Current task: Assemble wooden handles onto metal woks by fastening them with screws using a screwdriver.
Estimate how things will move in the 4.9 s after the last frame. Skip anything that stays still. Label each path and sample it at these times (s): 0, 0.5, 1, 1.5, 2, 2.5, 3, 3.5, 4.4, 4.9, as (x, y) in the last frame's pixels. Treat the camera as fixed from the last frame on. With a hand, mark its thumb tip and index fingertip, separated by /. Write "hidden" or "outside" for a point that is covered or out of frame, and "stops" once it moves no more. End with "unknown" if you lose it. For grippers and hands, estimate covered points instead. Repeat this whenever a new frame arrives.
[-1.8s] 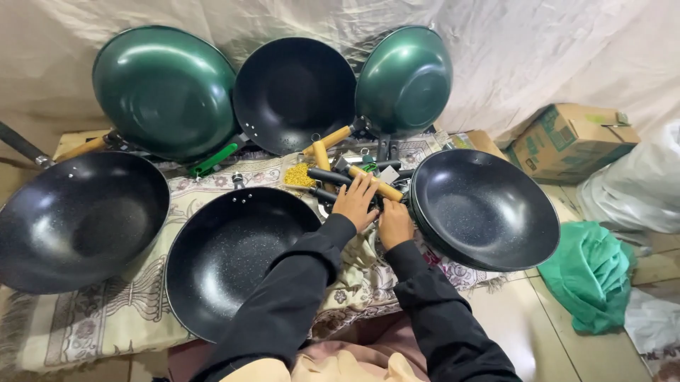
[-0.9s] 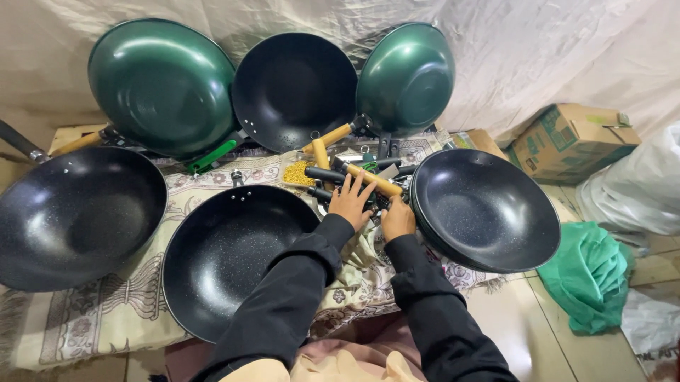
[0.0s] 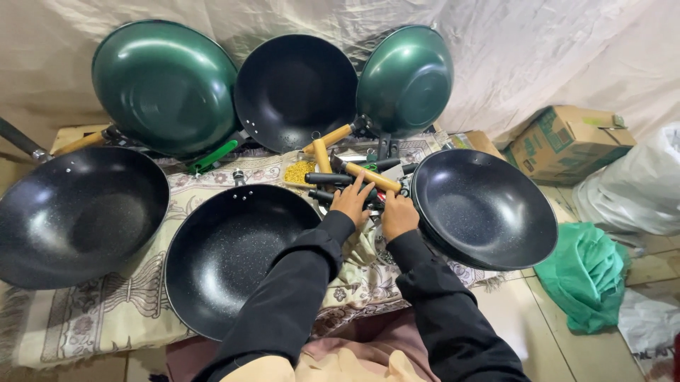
red and white handled screwdriver: (381, 197) (396, 197) (375, 176) (296, 216) (268, 221) (262, 227) stops
black speckled wok with bare handle bracket: (242, 261) (242, 261) (242, 261) (255, 254) (254, 261) (254, 259) (255, 260) (257, 258) (259, 257) (262, 257)
left hand: (369, 212)/(373, 184) (365, 207)/(366, 183) (274, 208)/(271, 189) (233, 218)/(218, 190) (249, 218)/(246, 206) (261, 218)/(254, 218) stops
right hand: (390, 209)/(392, 200) (400, 204)/(407, 193) (402, 188)/(395, 184) (293, 239)/(287, 225) (261, 230)/(269, 238) (251, 238)/(258, 242) (256, 233)/(264, 239) stops

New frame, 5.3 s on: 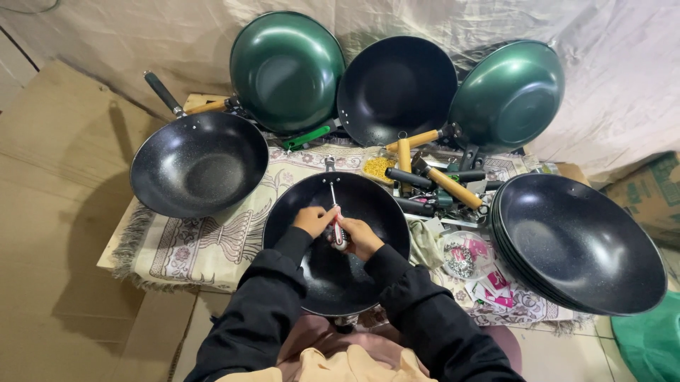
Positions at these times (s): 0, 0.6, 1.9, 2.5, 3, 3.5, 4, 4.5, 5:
right hand: (335, 216)/(332, 228) (324, 236)/(331, 234) (326, 239)/(336, 234) stops

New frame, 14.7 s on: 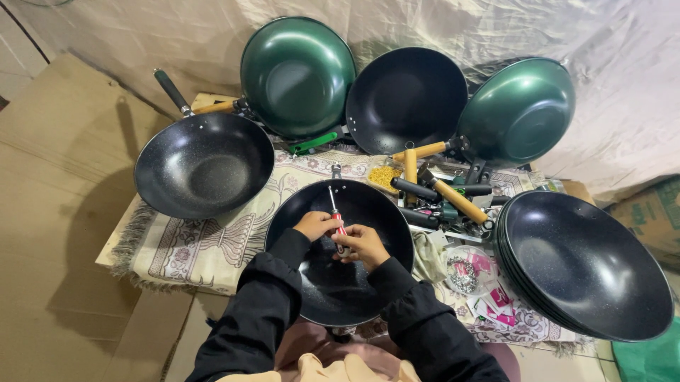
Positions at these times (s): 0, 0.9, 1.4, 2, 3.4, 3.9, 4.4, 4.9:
red and white handled screwdriver: (338, 222) (338, 221) (337, 221) (341, 221) (451, 201) (458, 197) stops
left hand: (345, 224)/(337, 232) (344, 221)/(336, 230) (344, 222)/(336, 229) (348, 224)/(336, 231) (432, 226)/(433, 208) (430, 236)/(439, 211) (422, 267)/(438, 247) (407, 255)/(413, 257)
right hand: (332, 237)/(337, 235) (334, 230)/(336, 237) (333, 228)/(333, 237) (335, 231)/(337, 235) (452, 212)/(460, 203) (464, 215)/(462, 196) (426, 213)/(426, 201) (400, 230)/(406, 240)

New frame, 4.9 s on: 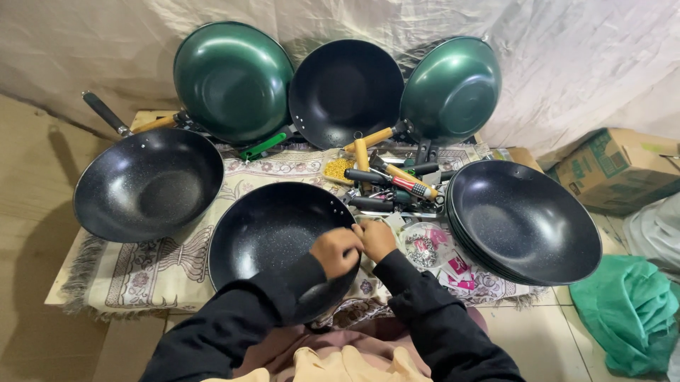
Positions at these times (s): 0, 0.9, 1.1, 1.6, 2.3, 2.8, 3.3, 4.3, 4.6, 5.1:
left hand: (357, 249)/(363, 250) (357, 230)/(355, 217) (358, 232)/(356, 219) (365, 235)/(363, 212) (370, 224)/(362, 218) (369, 226)/(361, 220) (360, 221)/(363, 209) (376, 203)/(370, 186) (378, 206)/(370, 189) (346, 197)/(345, 195)
right hand: (351, 225)/(359, 234) (368, 227)/(371, 210) (367, 227)/(367, 214) (363, 224)/(370, 211) (372, 217)/(369, 218) (369, 222)/(371, 218) (383, 225)/(380, 217) (375, 204)/(378, 190) (379, 205)/(387, 186) (363, 215)/(379, 196)

